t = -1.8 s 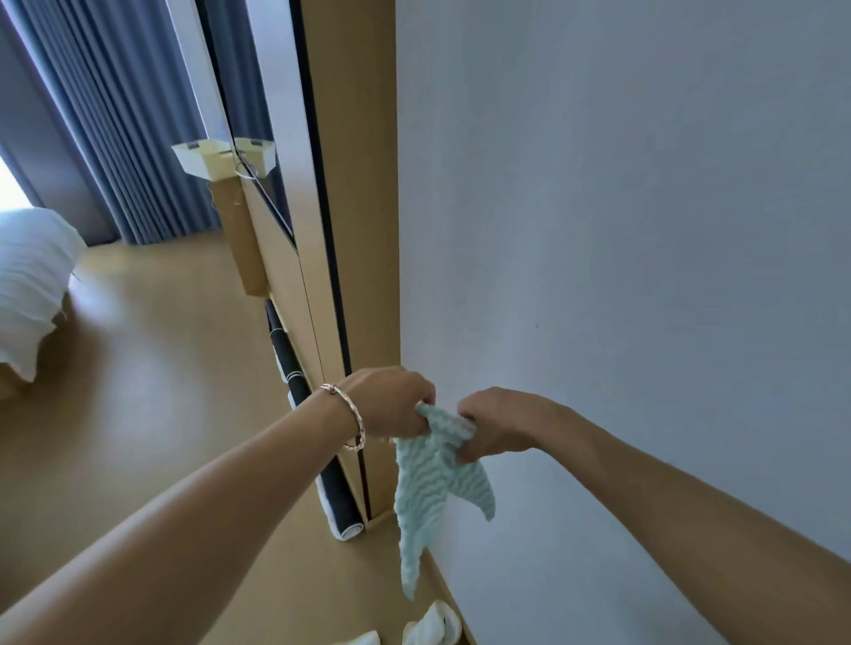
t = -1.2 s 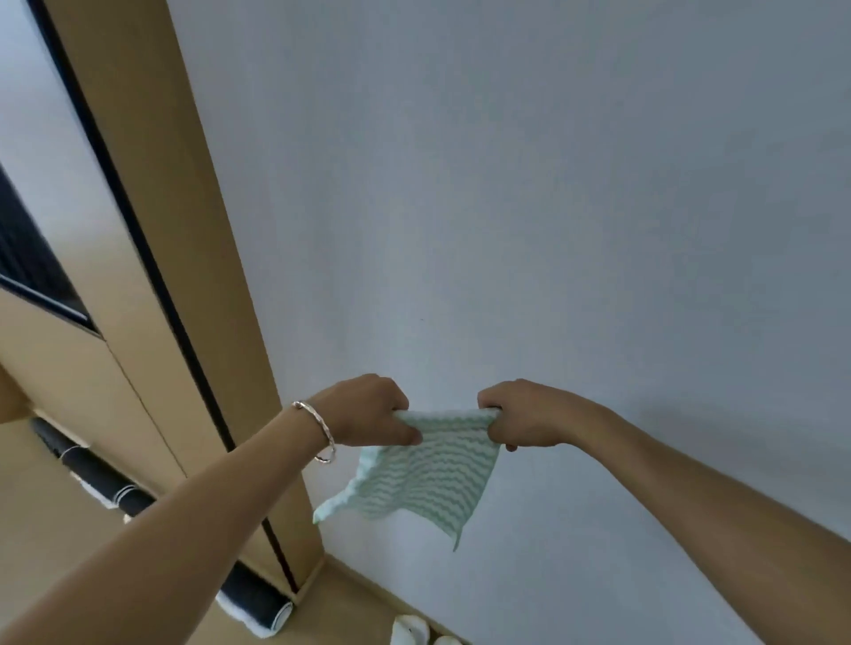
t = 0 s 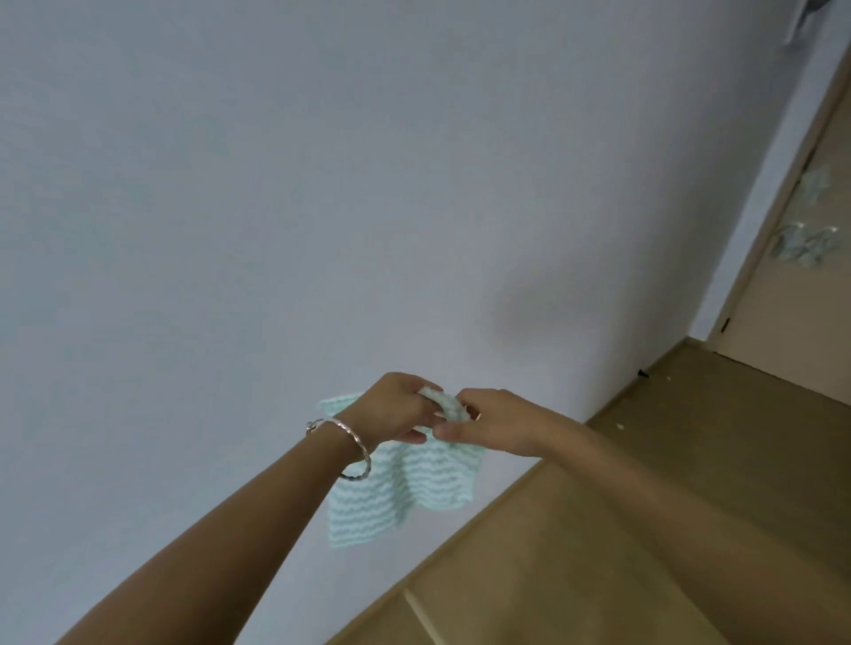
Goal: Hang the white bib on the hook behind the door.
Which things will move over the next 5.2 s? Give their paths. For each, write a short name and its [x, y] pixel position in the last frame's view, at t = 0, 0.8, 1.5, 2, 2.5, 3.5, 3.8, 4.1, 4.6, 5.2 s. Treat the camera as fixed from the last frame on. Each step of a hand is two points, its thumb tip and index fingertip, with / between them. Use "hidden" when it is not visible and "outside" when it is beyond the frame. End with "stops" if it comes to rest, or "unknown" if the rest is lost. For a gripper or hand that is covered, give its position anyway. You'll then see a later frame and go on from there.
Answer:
light green striped cloth: [403, 472] [727, 445] [791, 399] outside outside outside outside outside outside outside
left hand: [437, 410]/[452, 403] [704, 382]/[710, 384] [805, 362]/[773, 362] outside outside outside outside outside outside outside
right hand: [429, 428]/[455, 431] [810, 418]/[821, 428] [837, 394]/[844, 419] outside outside outside outside outside outside outside

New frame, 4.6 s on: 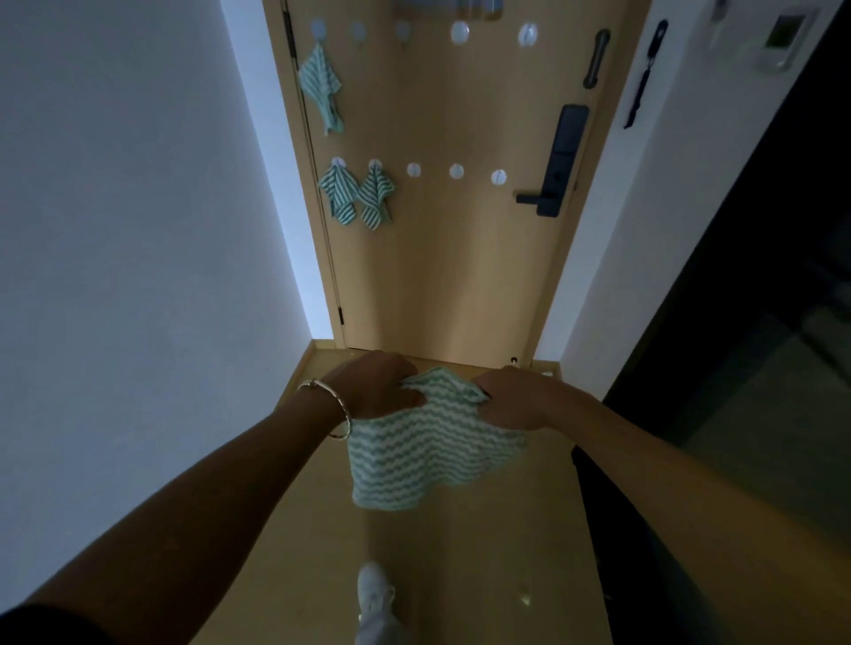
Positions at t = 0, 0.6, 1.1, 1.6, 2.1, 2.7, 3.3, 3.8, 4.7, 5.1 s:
light green striped cloth: [428, 439] [403, 256] [406, 231] [416, 180] [417, 180] [411, 176] [408, 193] stops
left hand: [428, 393]/[406, 397] [401, 236]/[386, 239] [402, 206]/[396, 211] [411, 174]/[404, 182] [409, 167]/[407, 176] [406, 165]/[406, 178] [406, 181]/[411, 188] [406, 194]/[407, 198] [402, 249]/[398, 246] [349, 275]/[342, 275]
right hand: [471, 405]/[484, 417] [431, 265]/[437, 271] [410, 217]/[415, 227] [417, 181]/[426, 186] [415, 163]/[419, 174] [418, 169]/[418, 176] [414, 191]/[414, 203] [410, 195]/[413, 201] [402, 243]/[397, 251] [353, 264]/[348, 270]

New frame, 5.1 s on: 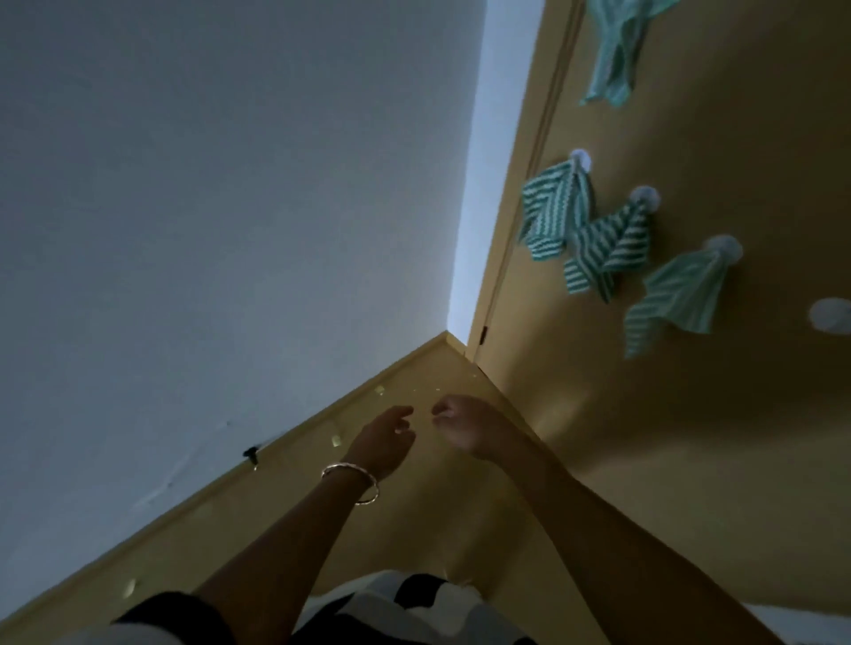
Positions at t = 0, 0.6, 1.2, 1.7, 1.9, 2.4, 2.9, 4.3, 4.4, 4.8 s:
left hand: [413, 430]/[413, 407] outside outside outside outside unknown
right hand: [431, 415]/[428, 408] outside outside outside outside unknown

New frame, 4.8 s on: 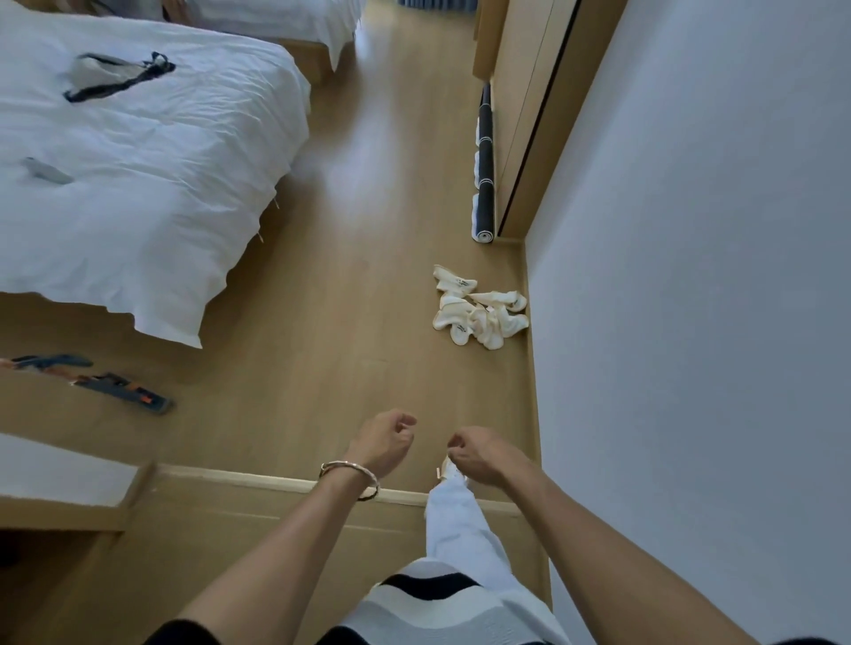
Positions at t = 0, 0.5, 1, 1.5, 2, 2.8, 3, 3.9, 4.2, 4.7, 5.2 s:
white bib with yellow trim: [488, 327] [488, 327] [488, 327] [488, 327] [488, 327] [488, 327] [488, 327] [494, 295] [510, 225] [535, 129] [468, 90]
left hand: [405, 430]/[416, 424] [457, 287]/[464, 289] [478, 232]/[484, 237] [456, 175]/[461, 181] [455, 214]/[460, 223] [471, 292]/[473, 296] [470, 305]/[472, 308] [493, 276]/[497, 272] [512, 211]/[516, 212] [535, 82]/[521, 94] [481, 45]/[480, 62]
right hand: [463, 450]/[457, 467] [506, 302]/[501, 316] [506, 247]/[504, 259] [494, 194]/[493, 208] [480, 229]/[476, 240] [491, 299]/[487, 304] [489, 311]/[485, 315] [493, 278]/[490, 279] [508, 215]/[510, 221] [527, 83]/[531, 100] [482, 36]/[485, 54]

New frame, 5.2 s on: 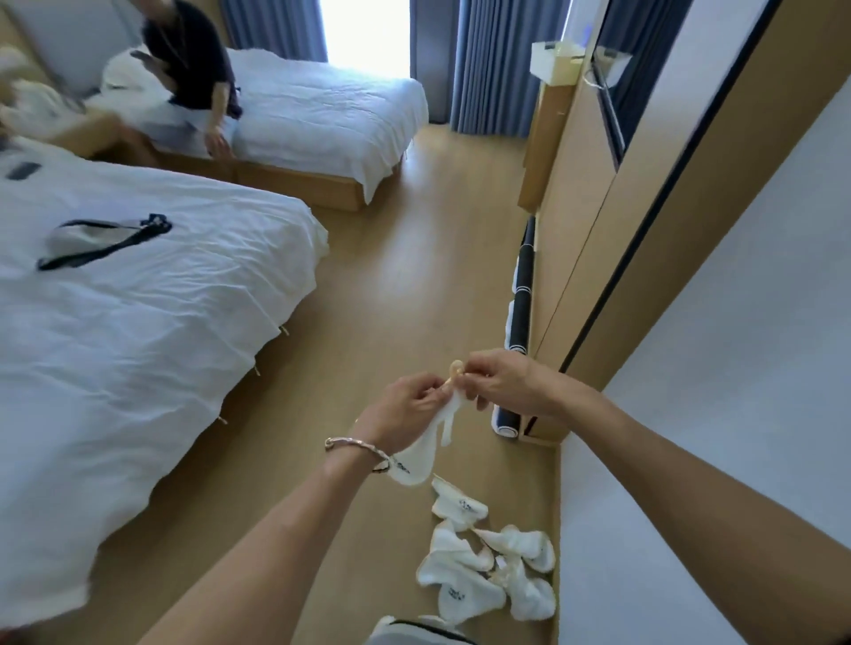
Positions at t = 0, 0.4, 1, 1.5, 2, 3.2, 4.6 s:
white bib with yellow trim: [425, 442] [395, 590] outside hidden hidden hidden hidden
left hand: [450, 384]/[449, 404] [334, 503]/[332, 513] outside unknown
right hand: [452, 373]/[458, 392] [326, 510]/[349, 530] outside unknown

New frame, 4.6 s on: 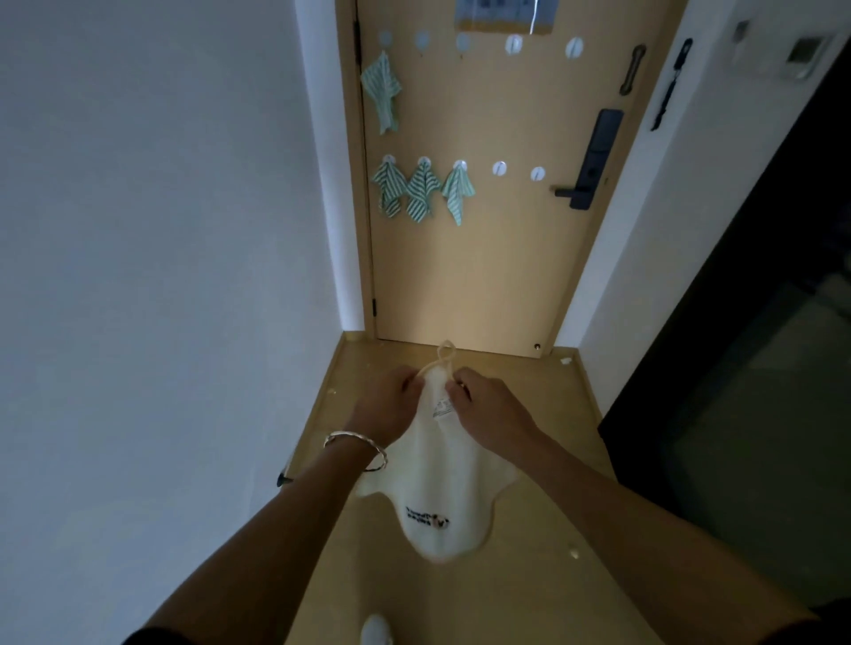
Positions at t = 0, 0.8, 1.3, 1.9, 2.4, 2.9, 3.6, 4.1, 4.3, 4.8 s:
white bib with yellow trim: [440, 472] [471, 327] [500, 256] [508, 232] [498, 224] [497, 215] [495, 224] [490, 210] [491, 206] [495, 204]
left hand: [418, 371]/[423, 385] [470, 243]/[468, 257] [495, 198]/[493, 209] [504, 177]/[502, 186] [490, 177]/[489, 185] [491, 172]/[490, 176] [491, 179]/[489, 188] [489, 176]/[489, 181] [488, 173]/[488, 179] [463, 181]/[461, 186]
right hand: [450, 381]/[458, 401] [487, 253]/[489, 269] [509, 199]/[511, 211] [514, 177]/[517, 185] [501, 176]/[503, 183] [500, 174]/[502, 178] [500, 180]/[500, 186] [501, 174]/[500, 182] [497, 172]/[496, 181] [470, 177]/[470, 186]

